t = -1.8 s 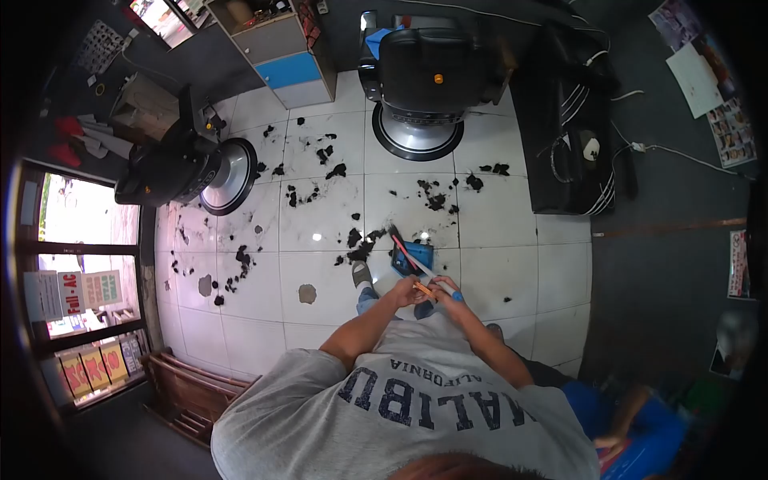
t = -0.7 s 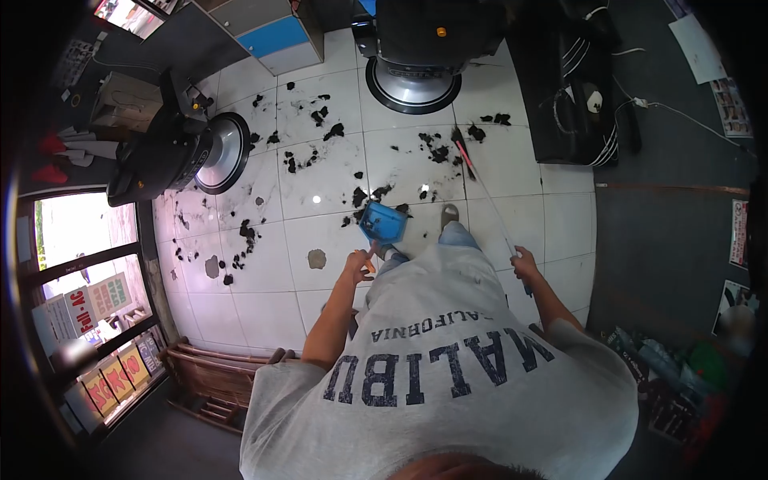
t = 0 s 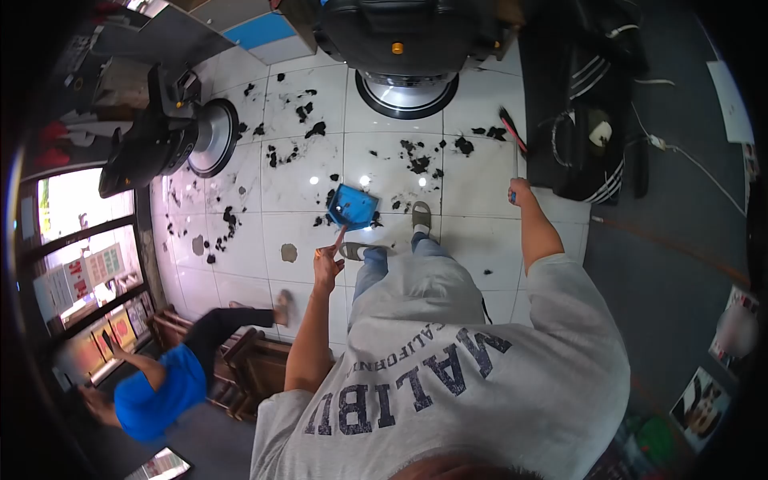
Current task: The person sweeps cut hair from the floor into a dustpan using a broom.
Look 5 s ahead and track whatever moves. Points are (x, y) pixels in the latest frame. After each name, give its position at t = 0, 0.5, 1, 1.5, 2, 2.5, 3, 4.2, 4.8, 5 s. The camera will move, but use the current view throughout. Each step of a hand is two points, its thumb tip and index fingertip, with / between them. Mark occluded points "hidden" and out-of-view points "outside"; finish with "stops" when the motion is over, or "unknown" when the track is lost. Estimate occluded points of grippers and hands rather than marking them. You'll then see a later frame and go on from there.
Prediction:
broom with pink head and black bristles: (514, 134) (449, 147) (423, 159) (387, 159) (370, 161) (417, 171) (380, 179) (415, 229) (461, 205) (423, 220)
blue long-handled dustpan: (353, 208) (389, 188) (385, 186) (387, 186) (385, 191) (373, 203) (363, 207) (355, 214) (367, 226) (371, 230)
left hand: (329, 249)/(334, 247) (360, 216)/(364, 217) (369, 196)/(375, 200) (367, 195)/(373, 200) (361, 206)/(367, 208) (354, 230)/(361, 234) (348, 223)/(352, 226) (330, 236)/(330, 239) (333, 251)/(336, 253) (339, 262)/(344, 262)
right hand: (503, 182)/(501, 181) (469, 211)/(466, 207) (450, 226)/(451, 213) (446, 229)/(443, 217) (449, 237)/(445, 226) (455, 226)/(453, 220) (410, 246)/(413, 235) (403, 252)/(405, 257) (450, 260)/(450, 255) (425, 270)/(424, 272)

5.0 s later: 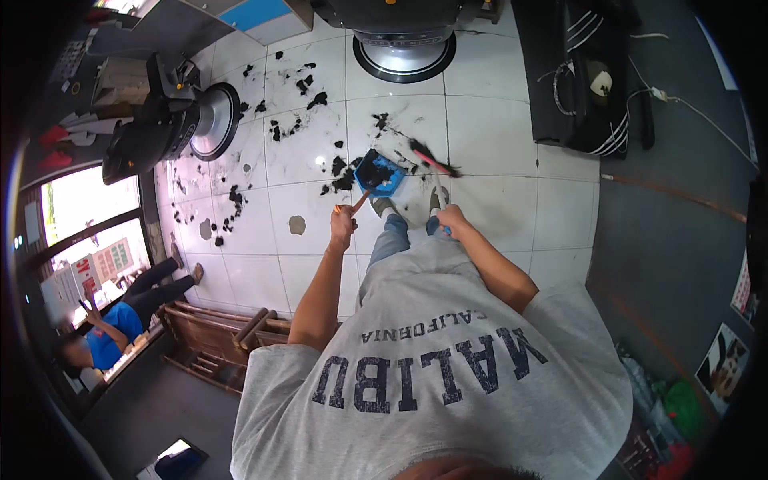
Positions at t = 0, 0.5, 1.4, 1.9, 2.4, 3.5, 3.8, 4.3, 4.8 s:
broom with pink head and black bristles: (432, 162) (409, 106) (401, 173) (405, 173) (361, 177) (344, 201) (400, 219) (441, 323) (387, 294)
blue long-handled dustpan: (379, 174) (381, 195) (366, 205) (361, 203) (360, 202) (345, 214) (348, 223) (349, 247) (323, 254)
left hand: (347, 209)/(353, 210) (356, 239)/(362, 238) (349, 232)/(352, 235) (341, 214)/(344, 221) (340, 227)/(342, 217) (324, 221)/(327, 224) (320, 236)/(323, 238) (313, 266)/(316, 267) (293, 269)/(296, 268)
right hand: (438, 214)/(437, 216) (447, 157)/(445, 151) (434, 235)/(435, 228) (412, 231)/(412, 226) (394, 242)/(396, 231) (385, 261)/(385, 260) (440, 310)/(444, 300) (447, 338)/(450, 341) (394, 272)/(397, 277)

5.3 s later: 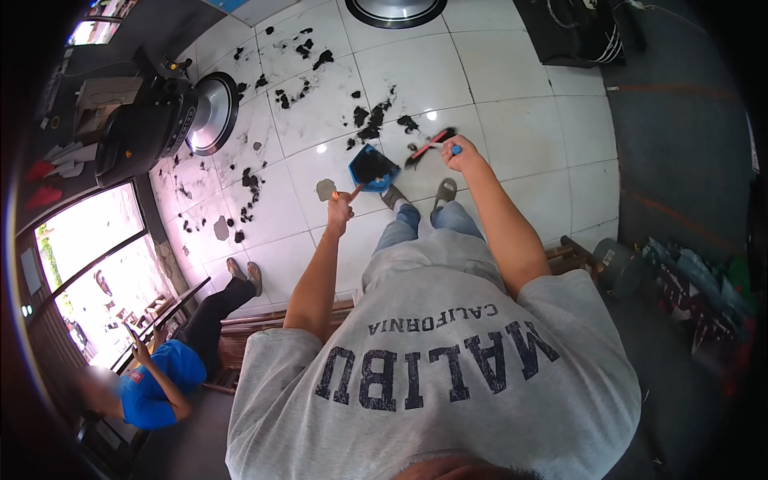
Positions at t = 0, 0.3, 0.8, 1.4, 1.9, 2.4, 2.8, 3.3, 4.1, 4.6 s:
broom with pink head and black bristles: (431, 145) (441, 99) (421, 109) (396, 99) (443, 76) (439, 84) (458, 93) (482, 86) (436, 113) (439, 135)
blue long-handled dustpan: (373, 169) (376, 160) (401, 141) (398, 142) (404, 154) (410, 146) (412, 151) (431, 127) (422, 130) (415, 139)
left hand: (346, 194)/(351, 195) (351, 183)/(355, 185) (381, 164)/(384, 166) (384, 176)/(388, 176) (396, 189)/(398, 188) (392, 189)/(395, 189) (392, 188)/(394, 189) (407, 155)/(410, 159) (408, 147)/(411, 153) (404, 154)/(408, 157)
right hand: (445, 140)/(451, 142) (476, 153)/(480, 154) (468, 168)/(465, 159) (479, 136)/(472, 127) (528, 122)/(518, 114) (549, 153)/(535, 138) (553, 138)/(538, 127) (534, 142)/(526, 132) (509, 174)/(503, 165) (508, 194)/(500, 185)

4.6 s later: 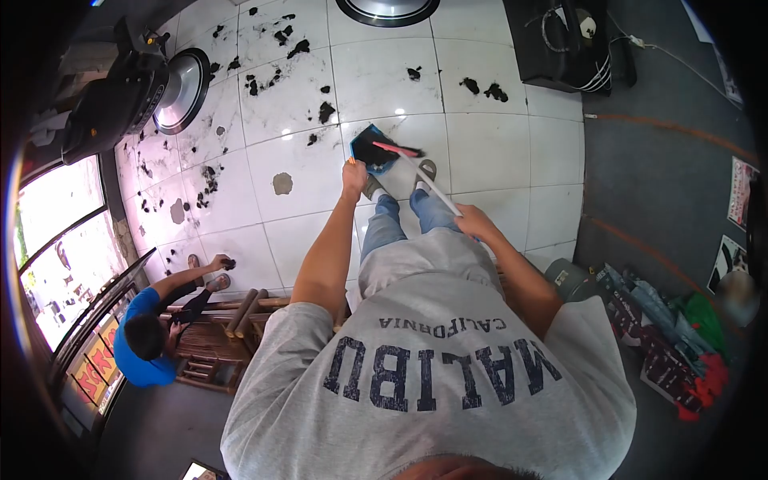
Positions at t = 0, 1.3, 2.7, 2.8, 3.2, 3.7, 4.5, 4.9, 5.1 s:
broom with pink head and black bristles: (397, 150) (465, 142) (435, 166) (441, 161) (424, 178) (426, 199) (455, 155) (465, 177) (454, 154)
blue long-handled dustpan: (373, 149) (429, 177) (420, 194) (420, 198) (417, 200) stops
left hand: (359, 163)/(363, 166) (398, 207)/(402, 207) (403, 213)/(405, 216) (401, 216)/(403, 220) (400, 216)/(404, 219) (398, 215)/(403, 218) (396, 219)/(399, 222) stops
right hand: (460, 219)/(453, 207) (543, 205)/(533, 192) (491, 231)/(485, 218) (494, 235)/(489, 221) (482, 247)/(478, 235) (482, 262)/(476, 249) (504, 232)/(497, 216) (515, 244)/(510, 228) (501, 232)/(497, 214)

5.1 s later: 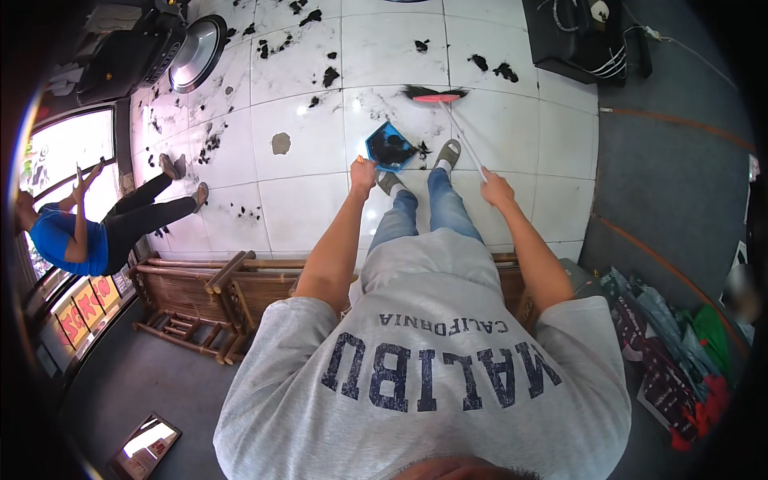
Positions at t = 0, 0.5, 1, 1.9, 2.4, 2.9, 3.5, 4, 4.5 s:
broom with pink head and black bristles: (438, 98) (437, 127) (426, 143) (480, 120) (499, 126) (568, 142) (513, 107) (581, 148) (578, 131)
blue long-handled dustpan: (390, 146) (389, 147) (390, 147) (396, 149) (416, 143) (431, 138) (449, 138) (457, 137) (502, 124)
left hand: (373, 161)/(374, 167) (368, 162)/(373, 168) (376, 155)/(377, 162) (366, 173)/(369, 175) (377, 190)/(379, 187) (390, 179)/(394, 179) (410, 180)/(413, 181) (414, 172)/(417, 168) (467, 152)/(469, 151)
right hand: (487, 186)/(485, 168) (487, 222)/(487, 211) (439, 195)/(440, 196) (509, 206)/(513, 197) (475, 172)/(477, 173) (565, 212)/(566, 205) (499, 146)/(501, 148) (579, 201)/(577, 199) (551, 139)/(553, 143)

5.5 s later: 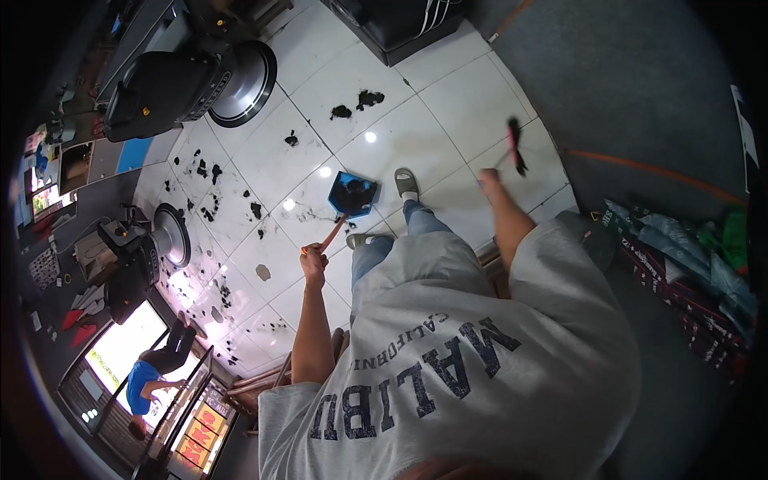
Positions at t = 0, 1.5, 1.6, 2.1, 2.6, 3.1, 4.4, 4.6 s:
broom with pink head and black bristles: (514, 148) (449, 71) (473, 51) (432, 42) (464, 40) (397, 85) (311, 80) (310, 102)
blue long-handled dustpan: (353, 196) (373, 153) (377, 149) (382, 135) (365, 139) (352, 153) (298, 189) (301, 176)
left hand: (314, 248)/(318, 244) (347, 212)/(353, 208) (348, 211)/(354, 208) (354, 206)/(359, 201) (350, 205)/(355, 200) (341, 216)/(345, 210) (302, 230)/(305, 224) (300, 215)/(305, 211)
right hand: (480, 180)/(481, 179) (495, 116)/(500, 118) (503, 99)/(507, 101) (446, 107)/(449, 98) (513, 92)/(507, 88) (386, 125)/(387, 125) (371, 112)/(369, 100) (366, 125)/(366, 123)

